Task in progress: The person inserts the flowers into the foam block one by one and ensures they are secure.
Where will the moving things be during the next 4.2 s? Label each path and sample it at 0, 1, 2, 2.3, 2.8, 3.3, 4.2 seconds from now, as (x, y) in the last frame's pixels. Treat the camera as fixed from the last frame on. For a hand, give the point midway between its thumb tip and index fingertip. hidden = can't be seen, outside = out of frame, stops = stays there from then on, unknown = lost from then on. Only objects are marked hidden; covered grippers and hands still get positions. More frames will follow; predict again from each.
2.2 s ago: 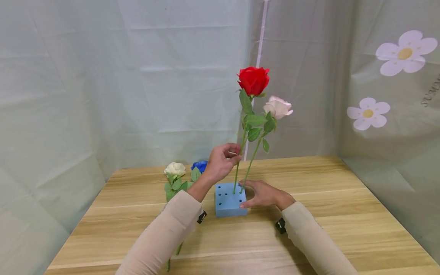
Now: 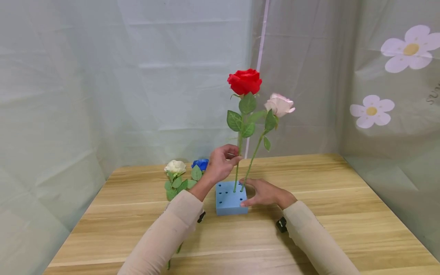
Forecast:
left hand: (234, 156) (234, 155) (228, 164) (222, 167) (211, 173) (202, 180) (189, 188)

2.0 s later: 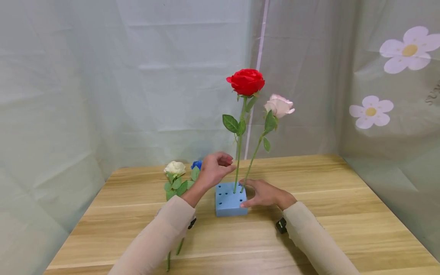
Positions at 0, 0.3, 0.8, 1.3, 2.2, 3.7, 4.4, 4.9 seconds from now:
cream white rose: (175, 190) (175, 190) (175, 190) (175, 190) (175, 190) (175, 190) (175, 190) (172, 199)
left hand: (228, 165) (222, 168) (211, 174) (201, 181) (189, 189) (168, 199) (165, 205) (166, 210)

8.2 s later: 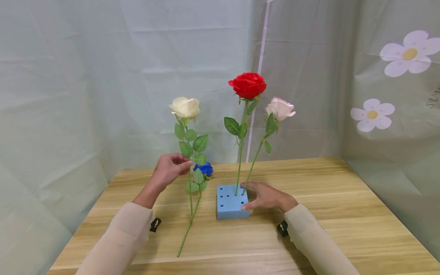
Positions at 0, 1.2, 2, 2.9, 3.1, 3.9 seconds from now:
cream white rose: (188, 147) (200, 136) (210, 130) (222, 130) (225, 130) (229, 132)
left hand: (183, 163) (195, 157) (205, 153) (217, 153) (220, 153) (224, 155)

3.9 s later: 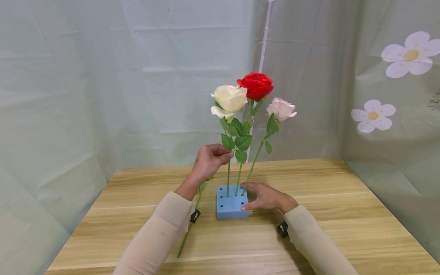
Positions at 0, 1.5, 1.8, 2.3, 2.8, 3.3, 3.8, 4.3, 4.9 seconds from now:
left hand: (225, 156) (224, 162) (223, 163) (225, 164) (224, 163) (226, 164) (223, 166) (214, 172) (206, 181)

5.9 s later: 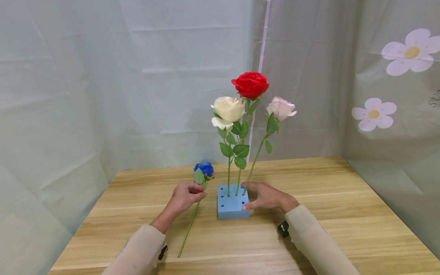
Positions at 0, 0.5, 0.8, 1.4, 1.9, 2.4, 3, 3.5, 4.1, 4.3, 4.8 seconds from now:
blue rose: (201, 196) (201, 196) (201, 196) (201, 196) (201, 194) (201, 194) (201, 195) (201, 183) (198, 167) (197, 162) (197, 156)
left hand: (197, 194) (195, 197) (195, 199) (192, 201) (192, 206) (192, 209) (192, 206) (191, 196) (191, 183) (191, 179) (193, 172)

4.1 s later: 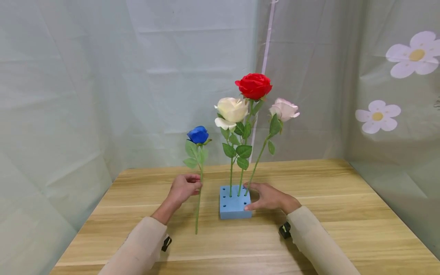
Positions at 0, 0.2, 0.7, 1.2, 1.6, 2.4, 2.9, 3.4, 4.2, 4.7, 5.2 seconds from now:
blue rose: (201, 167) (201, 162) (201, 156) (203, 149) (202, 144) (203, 136) (204, 138) (206, 140) (208, 142) (209, 145) (211, 147)
left hand: (194, 183) (194, 178) (196, 172) (199, 166) (199, 161) (203, 155) (205, 157) (206, 159) (208, 163) (210, 165) (211, 169)

